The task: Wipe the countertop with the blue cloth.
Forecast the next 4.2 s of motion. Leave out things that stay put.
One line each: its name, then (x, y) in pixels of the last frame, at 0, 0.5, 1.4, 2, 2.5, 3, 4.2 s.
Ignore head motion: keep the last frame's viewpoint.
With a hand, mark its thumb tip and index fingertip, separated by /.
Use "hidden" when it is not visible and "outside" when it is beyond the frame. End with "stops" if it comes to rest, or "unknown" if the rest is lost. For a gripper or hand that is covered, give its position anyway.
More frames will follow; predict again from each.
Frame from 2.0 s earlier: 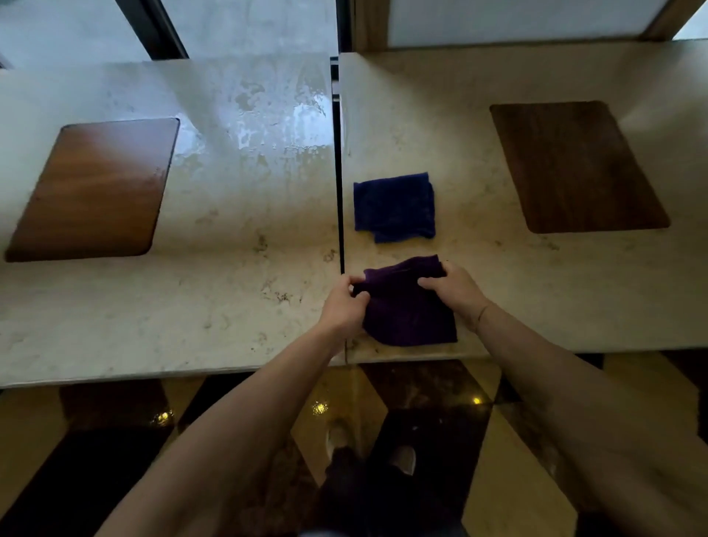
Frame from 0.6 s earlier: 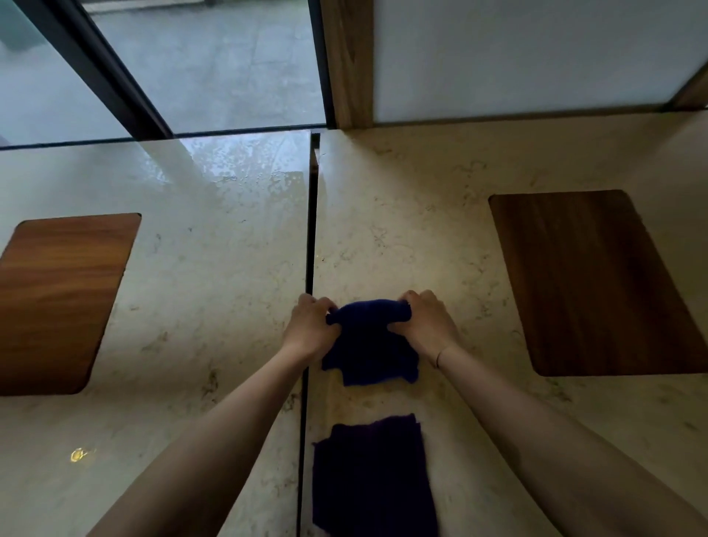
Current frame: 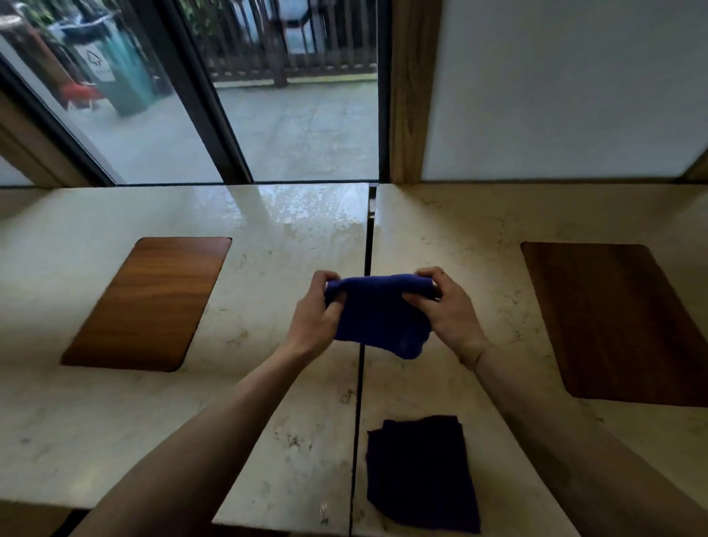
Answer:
blue cloth: (382, 312) (221, 360) (264, 494) (285, 480) (292, 456) (318, 342) (315, 216)
left hand: (338, 291)/(342, 282) (169, 320)/(172, 311) (227, 449)/(233, 441) (243, 422)/(241, 402) (185, 347)/(181, 330) (202, 333)/(200, 309) (209, 333)/(206, 315)
right hand: (408, 290)/(409, 278) (265, 333)/(252, 313) (305, 465)/(301, 443) (250, 484)/(273, 434) (257, 441)/(287, 401) (287, 335)/(309, 309) (289, 216)/(297, 200)

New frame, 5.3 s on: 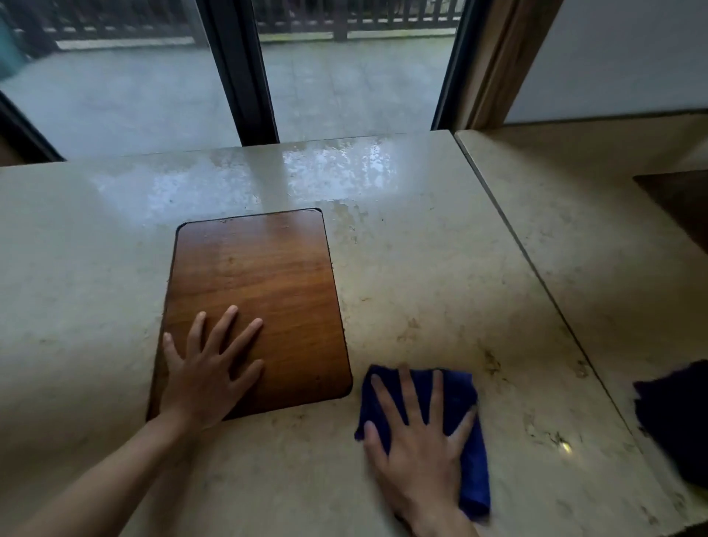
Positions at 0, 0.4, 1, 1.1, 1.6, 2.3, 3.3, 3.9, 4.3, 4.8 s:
blue cloth: (424, 432) (395, 216) (350, 169) (345, 195) (409, 518) (320, 309) (255, 298) outside (217, 342) (220, 165)
left hand: (263, 367)/(257, 334) (270, 365)/(259, 332) (266, 367)/(259, 326) (265, 361)/(260, 323) (247, 356)/(247, 317) (152, 342)/(150, 314) (157, 334)/(154, 307) (52, 359)/(73, 325) (66, 356)/(80, 315) (81, 365)/(90, 320)
right hand: (368, 412)/(377, 378) (361, 200)/(370, 180) (322, 177)/(317, 160) (316, 200)/(308, 182) (356, 521)/(353, 463) (273, 295)/(278, 271) (212, 313)/(200, 293) outside/(175, 508) (166, 328)/(176, 299) (184, 163)/(184, 149)

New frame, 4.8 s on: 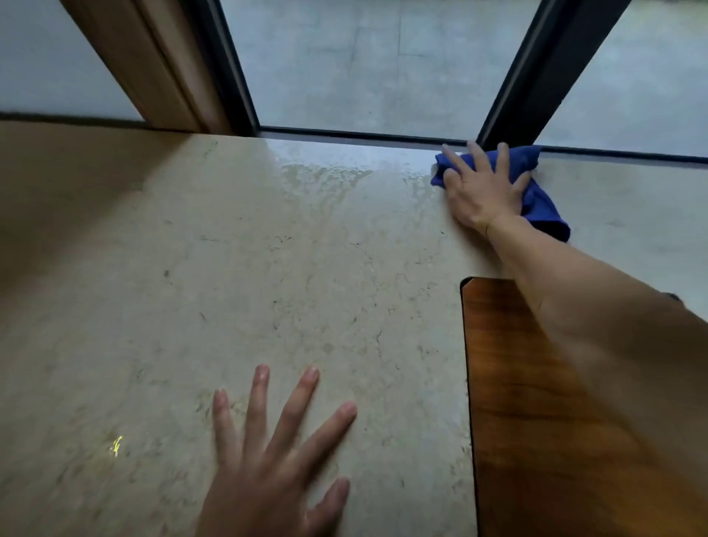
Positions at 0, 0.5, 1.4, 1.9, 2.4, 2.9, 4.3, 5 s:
blue cloth: (503, 186) (468, 306) outside (448, 272) (414, 174) (344, 255) (326, 335) (304, 189)
left hand: (343, 486)/(346, 408) (341, 462)/(343, 392) (188, 463)/(201, 381) (187, 450)/(198, 388) (190, 452)/(199, 384) (184, 441)/(192, 375) (52, 445)/(74, 385) (57, 443)/(74, 376)
right hand: (453, 173)/(446, 149) (412, 314)/(388, 280) outside (388, 243)/(394, 210) (359, 164)/(393, 127) (279, 263)/(300, 218) (263, 298)/(317, 264) (251, 198)/(274, 164)

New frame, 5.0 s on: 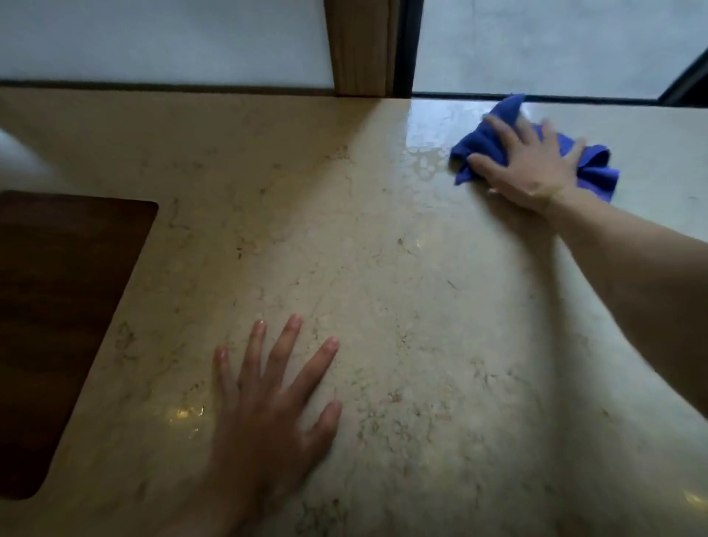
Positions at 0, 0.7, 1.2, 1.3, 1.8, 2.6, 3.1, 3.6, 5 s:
blue cloth: (531, 153) outside outside outside (487, 182) (394, 327) outside (296, 502) outside
left hand: (330, 404)/(327, 342) (336, 404)/(331, 340) (284, 372)/(290, 311) (272, 367)/(281, 305) (278, 370)/(285, 311) (275, 362)/(283, 297) (202, 354)/(208, 296) (165, 332)/(168, 273) (114, 363)/(124, 314)
right hand: (468, 165)/(483, 128) outside outside outside/(444, 529) (425, 163)/(466, 133) (325, 349)/(344, 291) outside (225, 432)/(301, 381) outside/(181, 535)

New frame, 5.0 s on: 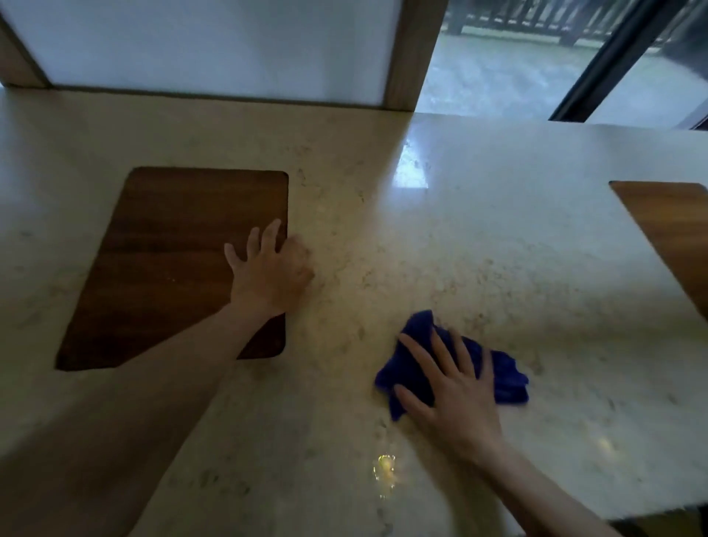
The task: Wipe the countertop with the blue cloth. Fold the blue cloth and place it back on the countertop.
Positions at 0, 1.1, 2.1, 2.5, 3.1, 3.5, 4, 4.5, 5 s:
blue cloth: (448, 365) (405, 147) (367, 447) outside outside outside hidden hidden hidden
left hand: (308, 266)/(294, 240) (224, 281)/(207, 249) (275, 442)/(258, 407) outside/(339, 493) outside outside unknown
right hand: (400, 393)/(407, 342) (375, 136)/(394, 129) (317, 499)/(298, 447) outside/(363, 519) outside outside unknown

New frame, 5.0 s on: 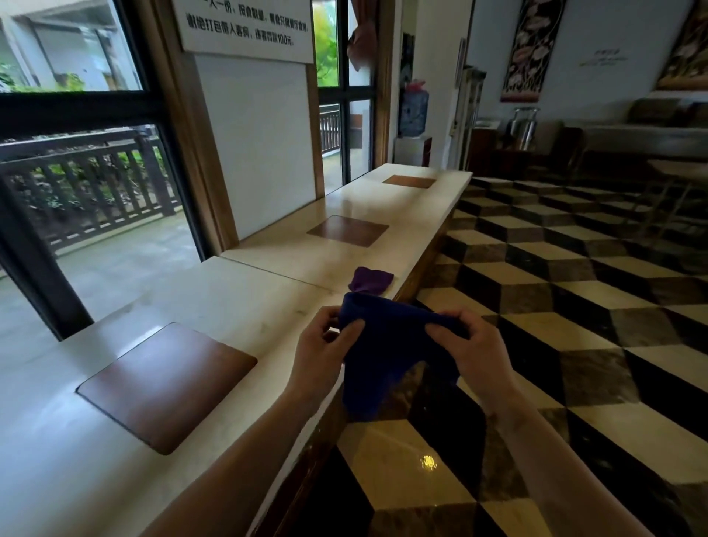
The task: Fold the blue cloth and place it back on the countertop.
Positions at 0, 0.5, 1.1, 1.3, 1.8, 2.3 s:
blue cloth: (393, 345) (365, 259) (394, 220) (381, 217) (337, 229) (328, 263)
left hand: (354, 317)/(356, 309) (342, 243)/(342, 242) (375, 210)/(375, 207) (364, 209)/(363, 208) (320, 228)/(320, 230) (312, 262)/(309, 266)
right hand: (427, 319)/(428, 313) (392, 245)/(393, 240) (413, 209)/(414, 204) (396, 208)/(398, 203) (343, 217)/(342, 212) (325, 251)/(322, 250)

